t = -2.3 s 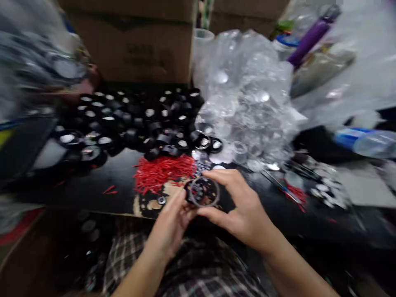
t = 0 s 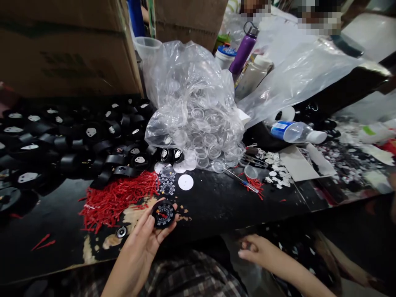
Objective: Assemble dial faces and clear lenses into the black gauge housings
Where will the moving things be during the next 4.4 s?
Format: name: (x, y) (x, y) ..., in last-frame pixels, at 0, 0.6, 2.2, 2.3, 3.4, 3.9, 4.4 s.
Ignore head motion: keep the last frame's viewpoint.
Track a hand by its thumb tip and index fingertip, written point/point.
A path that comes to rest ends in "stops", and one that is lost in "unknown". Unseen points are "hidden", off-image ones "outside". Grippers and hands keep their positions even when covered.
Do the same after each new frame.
black gauge housing: (177, 155) (177, 155) (175, 156) (178, 155) (138, 233) (140, 223) (145, 243)
round black dial face with white back: (166, 187) (166, 187) (166, 187) (166, 187) (159, 211) (140, 224) (146, 246)
right hand: (240, 258)/(238, 252) (193, 161)/(200, 152) (174, 163)/(176, 146) (174, 161)/(176, 146) (162, 201)/(164, 201) (145, 216)/(151, 216) (155, 233)/(152, 228)

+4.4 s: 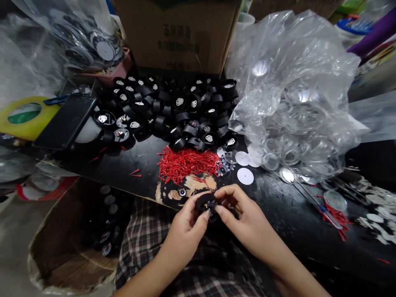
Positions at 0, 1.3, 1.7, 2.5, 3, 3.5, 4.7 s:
black gauge housing: (206, 206) (199, 186) (202, 188) (206, 189) (205, 187) (218, 188) hidden
round black dial face with white back: (209, 209) (199, 187) (204, 191) (207, 188) (208, 187) (219, 190) hidden
clear round lens: hidden hidden hidden hidden (277, 159) (231, 184) hidden
left hand: (207, 207)/(209, 193) (197, 187)/(195, 173) (206, 194)/(207, 181) (206, 196)/(205, 177) (202, 190)/(204, 176) (210, 185)/(218, 178) (166, 166)/(159, 151)
right hand: (217, 203)/(214, 198) (209, 193)/(208, 199) (212, 193)/(212, 202) (213, 193)/(209, 196) (266, 162)/(261, 159) (247, 182)/(237, 167) (190, 203)/(188, 211)

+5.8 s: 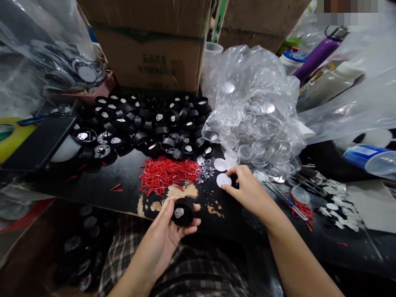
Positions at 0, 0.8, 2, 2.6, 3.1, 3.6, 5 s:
black gauge housing: (183, 213) (186, 195) (191, 204) (187, 212) (159, 202) hidden (181, 195)
round black dial face with white back: (223, 181) (186, 199) (193, 208) (188, 214) (157, 203) hidden hidden
red gauge needle: hidden hidden hidden hidden (179, 192) (174, 201) hidden
left hand: (176, 199)/(184, 198) (177, 194)/(181, 182) (190, 203)/(195, 192) (191, 214)/(193, 199) (162, 201)/(162, 191) unknown
right hand: (224, 184)/(226, 176) (197, 193)/(188, 187) (196, 199)/(198, 198) (194, 206)/(192, 203) (179, 191)/(182, 196) (180, 200)/(179, 205) (188, 198)/(184, 201)

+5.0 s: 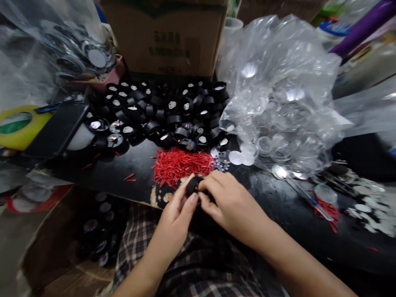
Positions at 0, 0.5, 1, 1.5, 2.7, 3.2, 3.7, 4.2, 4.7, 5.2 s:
black gauge housing: (194, 187) (199, 188) (205, 189) (202, 187) hidden hidden hidden hidden hidden hidden
clear round lens: hidden hidden (267, 149) (202, 186) hidden hidden hidden hidden hidden hidden
black gauge housing: hidden hidden hidden hidden hidden hidden hidden (130, 172) (183, 196) (184, 191)
left hand: (195, 193)/(194, 178) (197, 190)/(198, 180) (200, 186)/(206, 180) (191, 182)/(203, 181) (153, 198)/(142, 176) (188, 176)/(173, 152) (113, 170)/(106, 157) (118, 172)/(125, 164) (174, 195)/(179, 185) (175, 187)/(181, 182)
right hand: (202, 191)/(197, 194) (246, 156)/(243, 154) (264, 148)/(260, 141) (219, 190)/(209, 178) (185, 75)/(193, 81) (148, 89)/(162, 96) (189, 184)/(183, 183) (184, 211)/(177, 193) (218, 184)/(212, 165) (241, 162)/(237, 151)

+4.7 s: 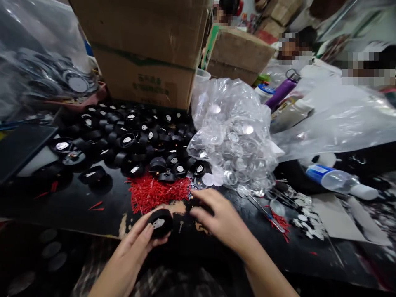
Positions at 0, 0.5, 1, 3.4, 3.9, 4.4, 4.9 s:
black gauge housing: (160, 224) (162, 218) (111, 189) hidden hidden hidden hidden
clear plastic bag of dial faces: (49, 62) (49, 62) (49, 62) (57, 75) (40, 73) (36, 77) (45, 72)
left hand: (150, 223)/(157, 211) (152, 214)/(159, 208) (106, 194)/(102, 182) outside outside outside outside
right hand: (194, 208)/(189, 189) (215, 185)/(212, 174) (210, 207)/(204, 195) (74, 104)/(67, 119) outside (43, 27)/(49, 19) (44, 23)/(50, 16)

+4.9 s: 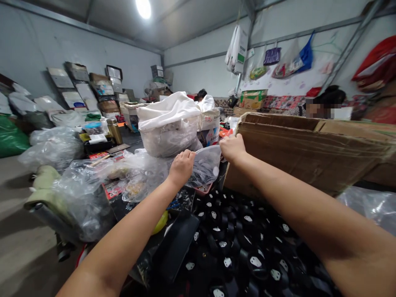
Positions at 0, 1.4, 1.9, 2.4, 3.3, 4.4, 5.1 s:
bunch of black and white dial faces: hidden (199, 168) (209, 157) (235, 156) hidden outside outside
left hand: (195, 161)/(195, 155) (190, 225)/(196, 223) unknown
right hand: (220, 150)/(223, 145) (200, 169)/(201, 165) (208, 160)/(208, 160) (235, 155)/(233, 154) unknown

